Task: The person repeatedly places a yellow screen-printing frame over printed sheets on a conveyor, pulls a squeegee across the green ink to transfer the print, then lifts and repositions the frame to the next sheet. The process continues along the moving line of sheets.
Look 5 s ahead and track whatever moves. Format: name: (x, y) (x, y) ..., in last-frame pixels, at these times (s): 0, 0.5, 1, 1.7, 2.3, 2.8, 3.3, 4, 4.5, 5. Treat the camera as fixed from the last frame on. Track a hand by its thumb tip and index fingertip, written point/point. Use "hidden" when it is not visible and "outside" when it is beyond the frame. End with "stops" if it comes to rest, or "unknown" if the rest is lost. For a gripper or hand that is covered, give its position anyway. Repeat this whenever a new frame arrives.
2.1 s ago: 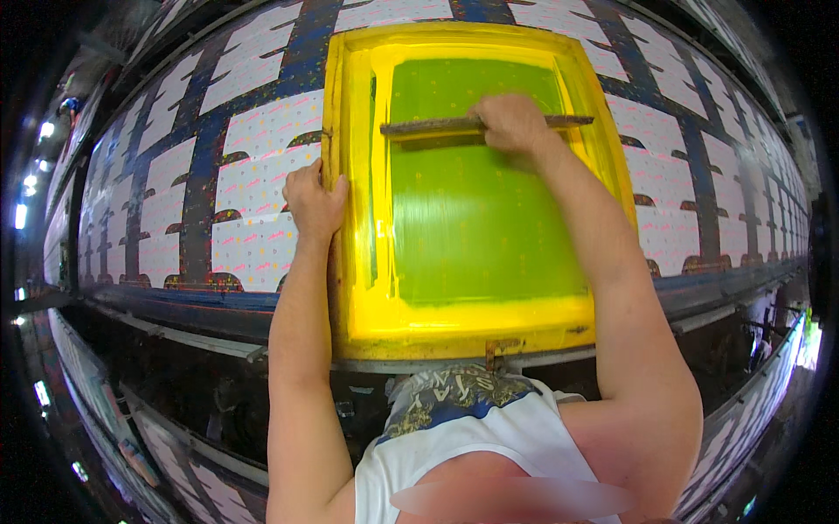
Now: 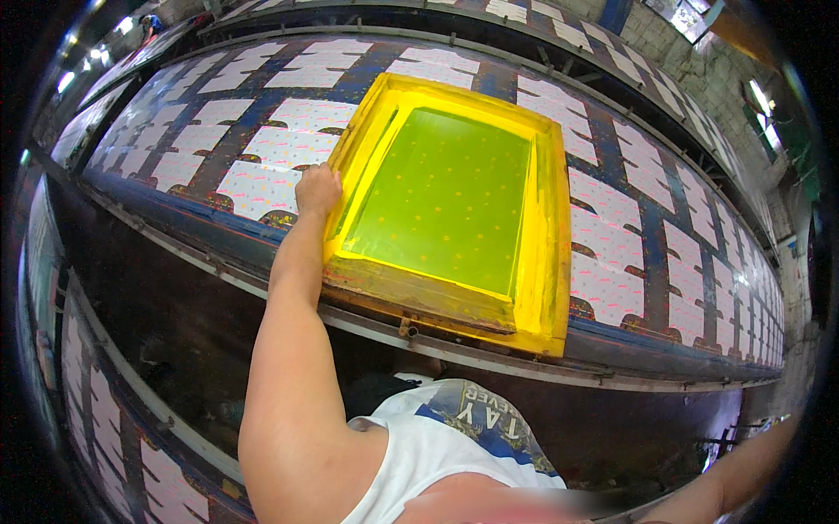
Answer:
yellow screen-printing frame: (448, 203) (454, 200) (462, 204) (560, 213) (599, 244) (595, 252) stops
wooden squeegee: (417, 293) (407, 321) (398, 326) (507, 331) (547, 354) (556, 362) (570, 375) (571, 367) (581, 380) (572, 394)
left hand: (339, 174)/(325, 174) (333, 181)/(318, 181) (318, 190)/(314, 187) (419, 187)/(409, 183) (481, 223)/(467, 223) (494, 236)/(479, 230) (514, 193)/(502, 166) (511, 186)/(500, 163) (503, 187)/(491, 163) (504, 189)/(490, 166)

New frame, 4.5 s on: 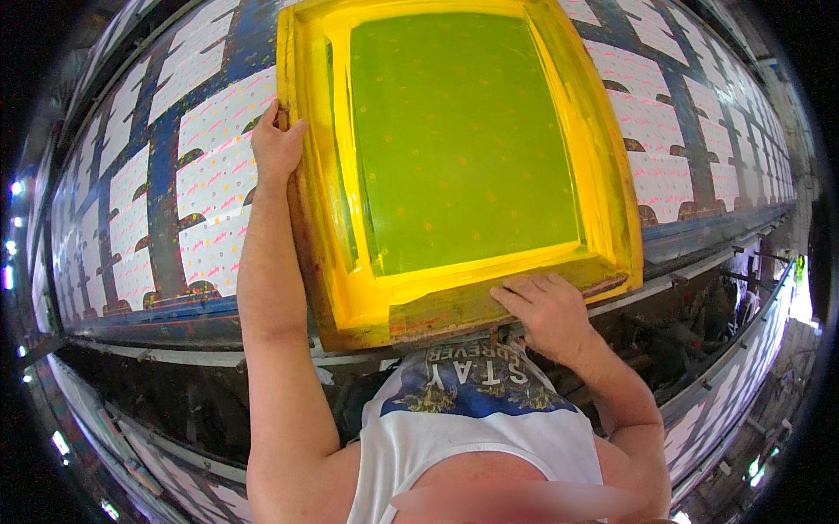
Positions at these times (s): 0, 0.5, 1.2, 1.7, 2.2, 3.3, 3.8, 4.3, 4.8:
yellow screen-printing frame: (459, 151) (463, 144) (460, 147) (455, 146) (454, 137) (455, 132) (466, 130) (467, 128) (478, 148)
wooden squeegee: (509, 297) (509, 301) (511, 298) (509, 299) (474, 140) (455, 55) (495, 223) (497, 288) (499, 290)
left hand: (300, 120)/(278, 100) (296, 127)/(273, 108) (295, 128)/(273, 109) (302, 125)/(277, 107) (301, 129)/(276, 109) (299, 121)/(281, 109) (303, 109)/(287, 96) (311, 151)/(281, 143) (300, 155)/(279, 175)
right hand: (524, 315)/(500, 292) (511, 319)/(497, 296) (515, 314)/(496, 290) (505, 316)/(488, 293) (481, 149)/(454, 133) (458, 60)/(441, 52) (500, 230)/(481, 217) (478, 318)/(481, 283) (626, 283)/(633, 271)

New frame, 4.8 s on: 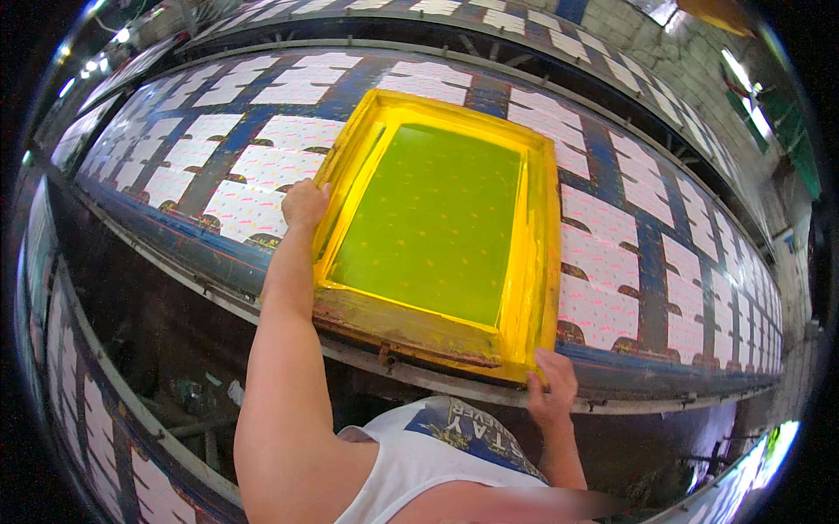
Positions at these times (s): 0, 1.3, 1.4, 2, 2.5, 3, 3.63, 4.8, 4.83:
yellow screen-printing frame: (435, 223) (470, 223) (484, 225) (579, 261) (592, 271) (587, 276) (585, 278) (599, 280) (599, 281)
wooden squeegee: (406, 330) (428, 339) (453, 339) (563, 369) (576, 376) (577, 384) (584, 381) (588, 367) (589, 366)
left hand: (329, 186)/(308, 192) (319, 195)/(314, 195) (330, 194)/(324, 192) (454, 234)/(440, 230) (481, 247)/(466, 240) (483, 253)/(468, 233) (494, 193)/(484, 168) (488, 246)/(474, 220) (488, 245)/(474, 218)
right hand: (528, 373)/(534, 357) (569, 303)/(584, 273) (584, 303)/(599, 274) (644, 335)/(657, 311) (653, 343)/(667, 321) (654, 372)/(663, 360) (664, 374)/(668, 368) (599, 386)/(592, 369) (598, 381)/(592, 364)

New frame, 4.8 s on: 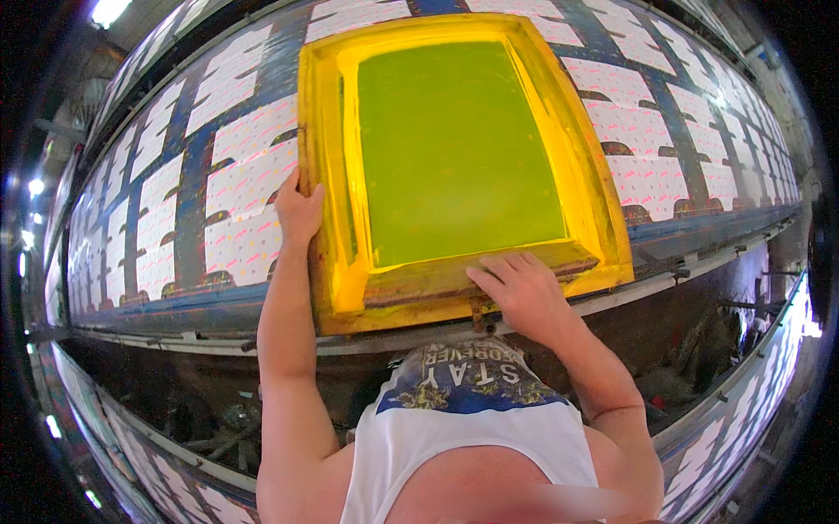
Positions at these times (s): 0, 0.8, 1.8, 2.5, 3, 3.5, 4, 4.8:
yellow screen-printing frame: (459, 160) (437, 158) (440, 153) (450, 156) (452, 160) (456, 153) (464, 151) (471, 151)
wooden squeegee: (481, 276) (487, 263) (430, 47) (447, 87) (483, 233) (482, 276) (478, 284) (484, 288)
left hand: (318, 186)/(298, 167) (336, 175)/(314, 160) (318, 201)/(292, 183) (317, 193)/(295, 177) (322, 177)/(304, 164) (314, 176)/(297, 160) (306, 183)/(284, 190) (304, 198)/(292, 203)
right hand: (499, 294)/(477, 276) (500, 275)/(471, 258) (426, 48)/(418, 43) (449, 90)/(435, 85) (488, 242)/(468, 229) (465, 323)/(466, 284) (598, 222)/(603, 195) (598, 169)/(596, 130)

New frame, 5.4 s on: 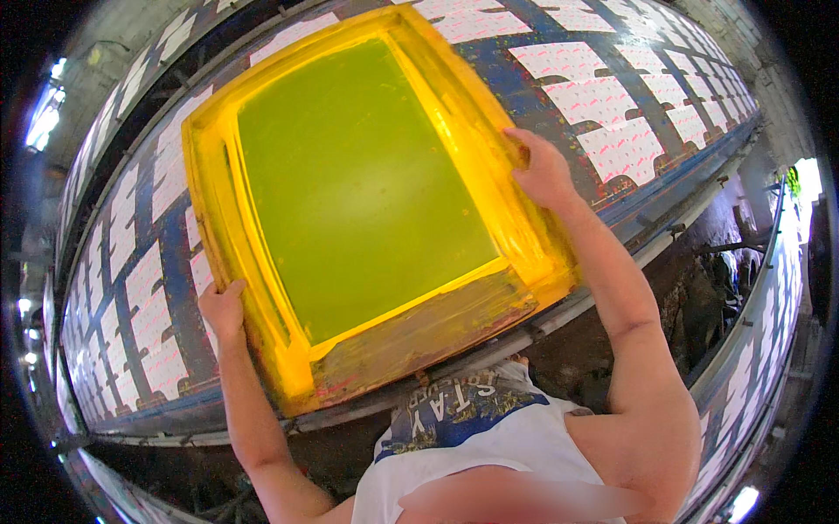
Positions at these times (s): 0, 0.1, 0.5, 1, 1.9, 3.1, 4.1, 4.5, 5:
yellow screen-printing frame: (367, 196) (388, 190) (430, 174) (438, 177) (438, 179) (438, 182) (437, 185) (431, 176) (429, 184)
wooden squeegee: (426, 334) (449, 326) (497, 308) (502, 306) (503, 308) (500, 290) (515, 298) (505, 283) (458, 196)
left hand: (238, 283)/(231, 282) (257, 277)/(250, 277) (296, 263)/(287, 262) (308, 262)/(295, 264) (282, 210)/(258, 189) (300, 211)/(273, 193) (317, 250)/(283, 235) (313, 265)/(281, 247) (313, 279)/(281, 260)
right hand: (521, 167)/(508, 131) (542, 163)/(530, 127) (575, 158)/(567, 122) (582, 162)/(578, 127) (636, 215)/(636, 204) (513, 299)/(483, 290) (527, 311)/(497, 297) (506, 294)/(485, 283) (451, 203)/(437, 194)

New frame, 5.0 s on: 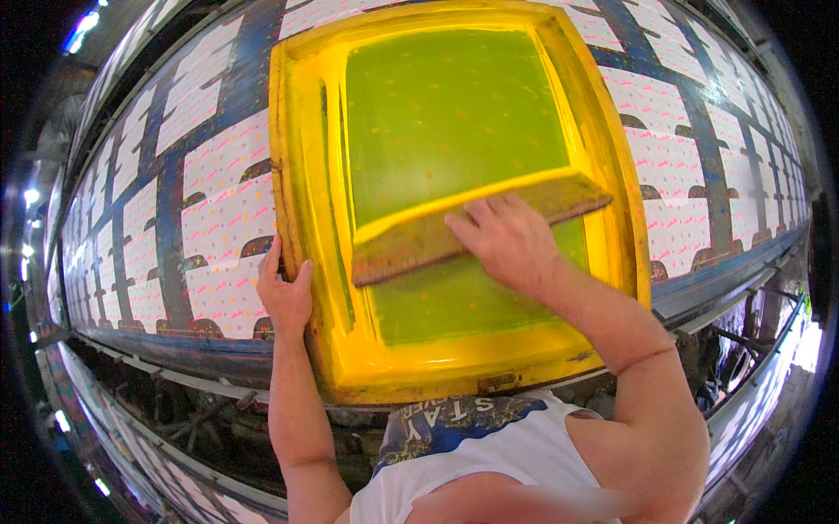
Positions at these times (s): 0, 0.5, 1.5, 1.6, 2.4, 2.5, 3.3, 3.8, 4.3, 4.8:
yellow screen-printing frame: (459, 194) (453, 187) (461, 181) (462, 190) (469, 185) (474, 181) (466, 199) (455, 198) stops
wooden squeegee: (485, 227) (445, 47) (469, 128) (480, 180) (487, 350) (489, 356) (476, 342) (479, 350) (479, 337) (478, 342)
left hand: (306, 264)/(277, 236) (310, 266)/(280, 237) (313, 248)/(283, 223) (317, 241)/(288, 218) (313, 226)/(285, 201) (309, 226)/(282, 202) (304, 235)/(282, 234) (316, 245)/(296, 247) stops
right hand: (474, 235)/(462, 220) (441, 50)/(427, 40) (469, 136)/(456, 128) (483, 192)/(465, 181) (457, 379)/(466, 341) (462, 393)/(465, 359) (625, 264)/(640, 232) (627, 219)/(636, 182) (625, 211)/(633, 178) (627, 212)/(634, 180)

